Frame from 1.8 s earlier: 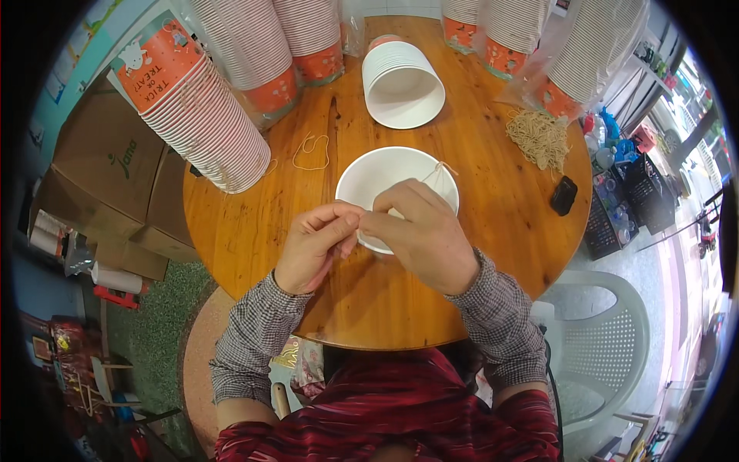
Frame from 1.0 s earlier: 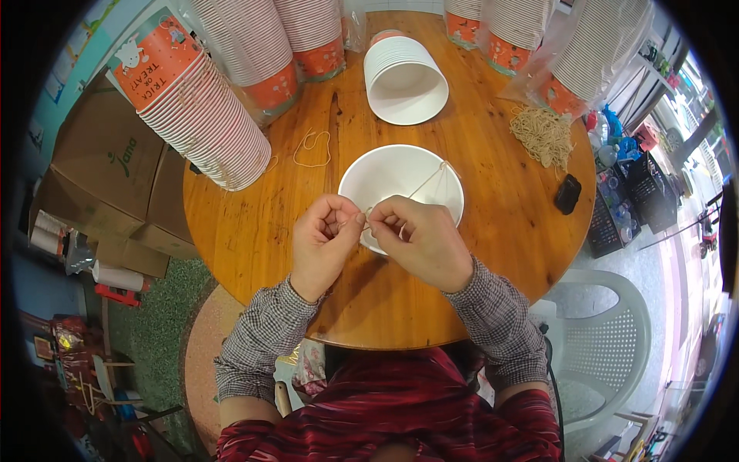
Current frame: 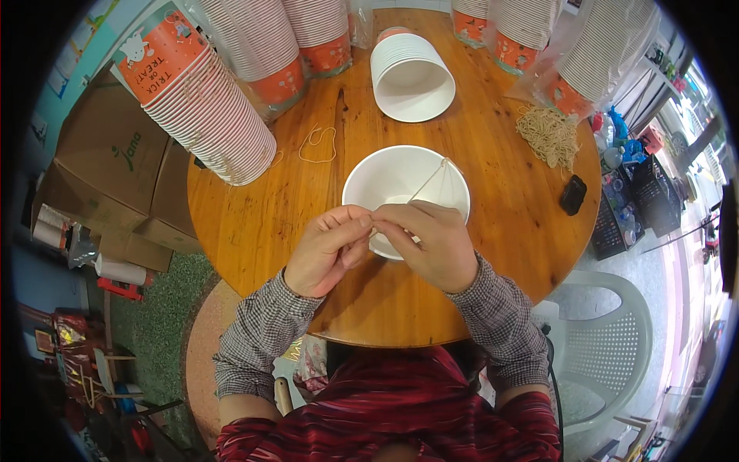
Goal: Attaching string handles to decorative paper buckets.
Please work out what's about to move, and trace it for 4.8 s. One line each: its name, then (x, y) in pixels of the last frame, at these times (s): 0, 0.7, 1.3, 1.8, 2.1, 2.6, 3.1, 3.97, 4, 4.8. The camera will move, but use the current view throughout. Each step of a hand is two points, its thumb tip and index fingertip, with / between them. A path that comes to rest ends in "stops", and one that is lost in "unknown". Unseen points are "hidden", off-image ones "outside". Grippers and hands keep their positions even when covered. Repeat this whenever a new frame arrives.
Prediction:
orange Halloween paper bucket with white inside: (405, 191) (395, 193) (391, 199) (396, 193) (405, 193) (402, 188) (387, 183) (348, 181) stops
twine string handle: (420, 188) (391, 213) (386, 211) (445, 178) (465, 174) (459, 192) (440, 188) hidden hidden hidden
bundle of twine strings: (548, 136) (548, 136) (548, 136) (548, 136) (548, 136) (548, 136) (548, 136) (546, 125) (553, 133) (482, 203)
left hand: (364, 217)/(373, 222) (368, 241)/(370, 238) (385, 227)/(376, 231) (375, 242)/(368, 244) (385, 248)/(380, 245) (379, 241)/(391, 232) (349, 233)/(359, 223) (310, 253)/(303, 224) (304, 262)/(296, 234) (449, 179)/(464, 170)
right hand: (386, 225)/(384, 215) (397, 205)/(405, 203) (395, 199)/(393, 180) (465, 139)/(470, 131) (488, 135)/(493, 128) (473, 216)/(466, 220) (520, 158)/(522, 153) (597, 158)/(589, 144) (580, 185)/(571, 168) (513, 193)/(496, 177)

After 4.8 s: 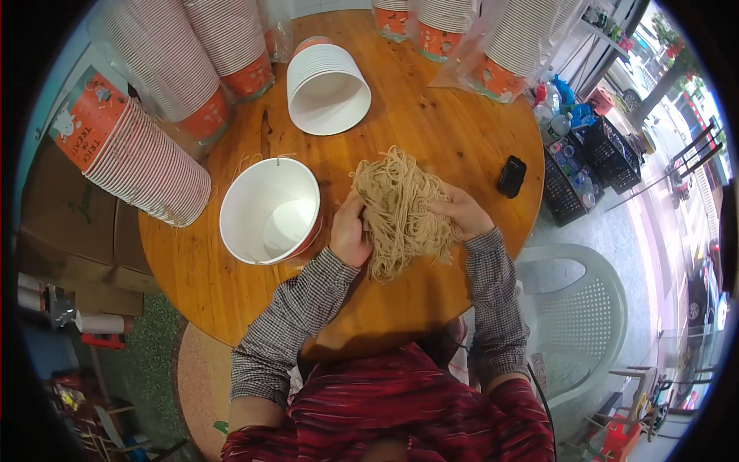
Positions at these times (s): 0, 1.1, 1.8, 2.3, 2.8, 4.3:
bundle of twine strings: (401, 211) (455, 214) (404, 186) (402, 185) (414, 216) (406, 218)
left hand: (368, 190)/(384, 177) (410, 211)/(408, 187) (367, 176)/(392, 161) (407, 206)/(400, 176) (401, 200)/(415, 181) (396, 204)/(401, 188)
right hand: (438, 192)/(421, 177) (497, 150)/(479, 143) (477, 139)/(463, 136) (414, 196)/(422, 147) (453, 180)/(456, 163) (439, 199)/(442, 179)

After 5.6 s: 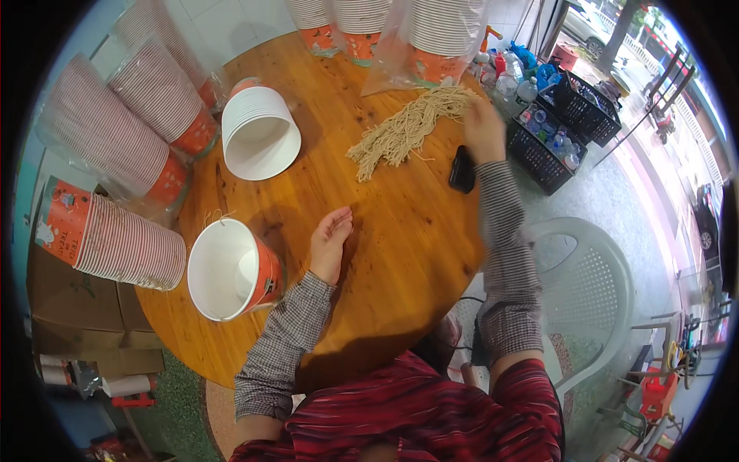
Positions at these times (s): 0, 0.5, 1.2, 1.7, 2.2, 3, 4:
orange Halloween paper bucket with white inside: (232, 269) (232, 269) (232, 269) (232, 269) (232, 269) (232, 269) (197, 209)
bundle of twine strings: (410, 127) (408, 128) (404, 153) (390, 166) (384, 171) (423, 129) (358, 163)
left hand: (348, 221)/(349, 208) (345, 227)/(347, 218) (388, 173)/(369, 160) (370, 205)/(363, 200) (368, 224)/(341, 167) (370, 169)/(366, 135) (254, 318)/(258, 311)
right hand: (467, 110)/(471, 99) (361, 205)/(362, 198) (399, 196)/(401, 191) (412, 154)/(412, 143) (439, 168)/(419, 124) (481, 102)/(477, 88) (246, 200)/(253, 194)

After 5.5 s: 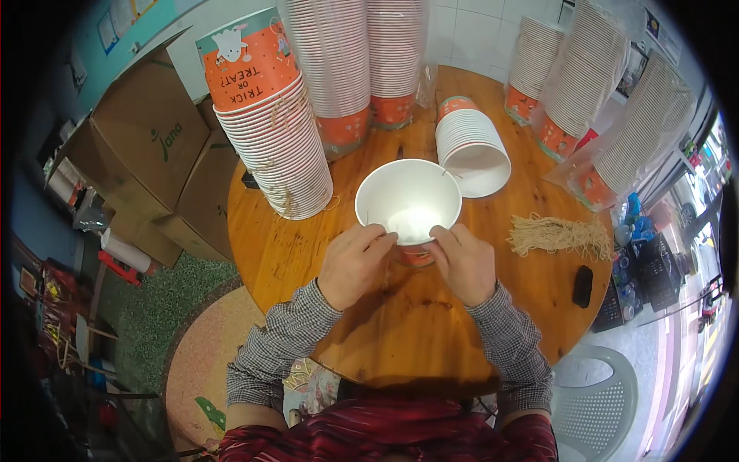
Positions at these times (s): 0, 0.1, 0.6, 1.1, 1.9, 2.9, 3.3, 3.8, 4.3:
orange Halloween paper bucket with white inside: (409, 208) (413, 208) (433, 181) (433, 168) (240, 13) (240, 46) (236, 49) (241, 58) (240, 62)
twine string handle: hidden hidden (440, 190) (422, 176) hidden hidden hidden hidden hidden
left hand: (386, 249)/(393, 233) (381, 251)/(389, 237) (384, 227)/(383, 219) (368, 249)/(354, 217) (233, 182)/(216, 158) (214, 4)/(212, 6) (197, 17)/(199, 17) (209, 24)/(211, 27) (201, 31)/(205, 27)
right hand: (432, 248)/(439, 232) (434, 250)/(440, 234) (470, 253)/(484, 231) (469, 221)/(470, 216) outside (417, 256)/(412, 251) stops

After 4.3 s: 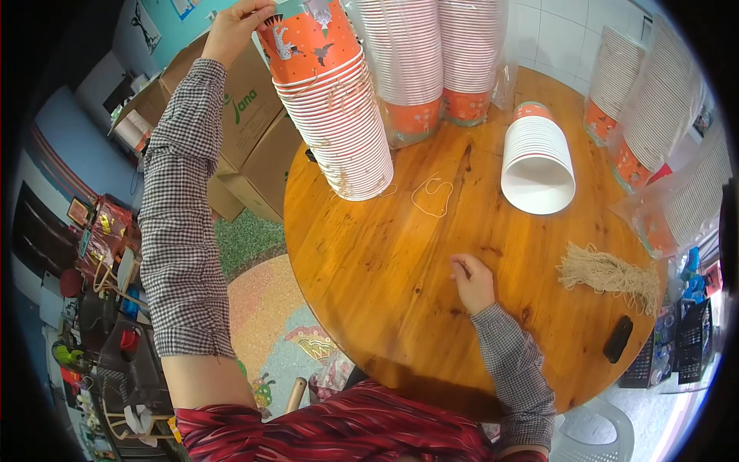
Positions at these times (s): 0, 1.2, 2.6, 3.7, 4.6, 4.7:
orange Halloween paper bucket with white inside: (307, 42) (299, 39) (310, 44) (296, 40) (288, 41) (288, 41)
left hand: (263, 12)/(269, 7) (251, 10)/(256, 9) outside (324, 84)/(325, 80) (293, 90)/(293, 87) (293, 91)/(287, 89)
right hand: (458, 264)/(455, 259) (455, 266)/(453, 261) (455, 266)/(455, 260) (452, 262)/(451, 257) (450, 256)/(448, 252) (438, 248)/(436, 244)

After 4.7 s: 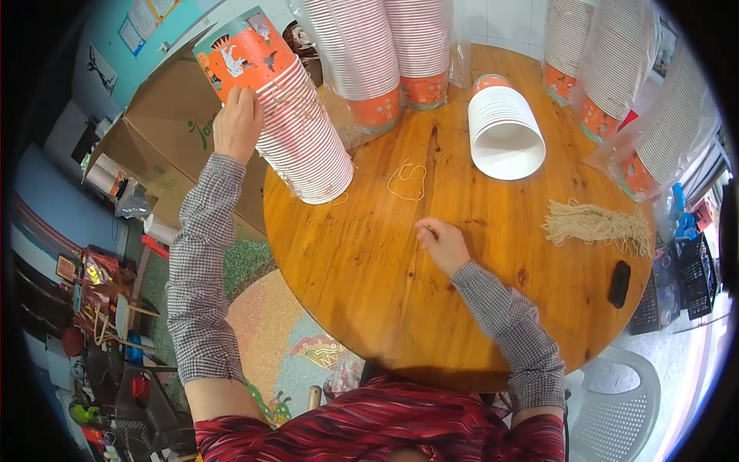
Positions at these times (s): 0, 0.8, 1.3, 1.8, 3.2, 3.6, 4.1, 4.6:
orange Halloween paper bucket with white inside: (244, 55) (251, 55) (262, 54) (259, 50) (268, 48) (269, 50) (270, 70) (270, 70)
tall stack of paper buckets with twine handles: (286, 118) (287, 119) (301, 126) (300, 123) (305, 123) (304, 118) (304, 127) (304, 127)
left hand: (256, 103)/(250, 102) (222, 109)/(245, 95) (305, 143)/(249, 116) (291, 152)/(241, 128) (301, 160)/(257, 138) (286, 164)/(303, 156) (296, 193)/(305, 187) (416, 205)/(413, 192)
right hand: (424, 231)/(421, 228) (307, 63)/(307, 72) (330, 63)/(334, 67) (339, 83)/(331, 75) (347, 85)/(354, 71) (344, 184)/(369, 149) (380, 225)/(384, 204) (451, 226)/(446, 225)

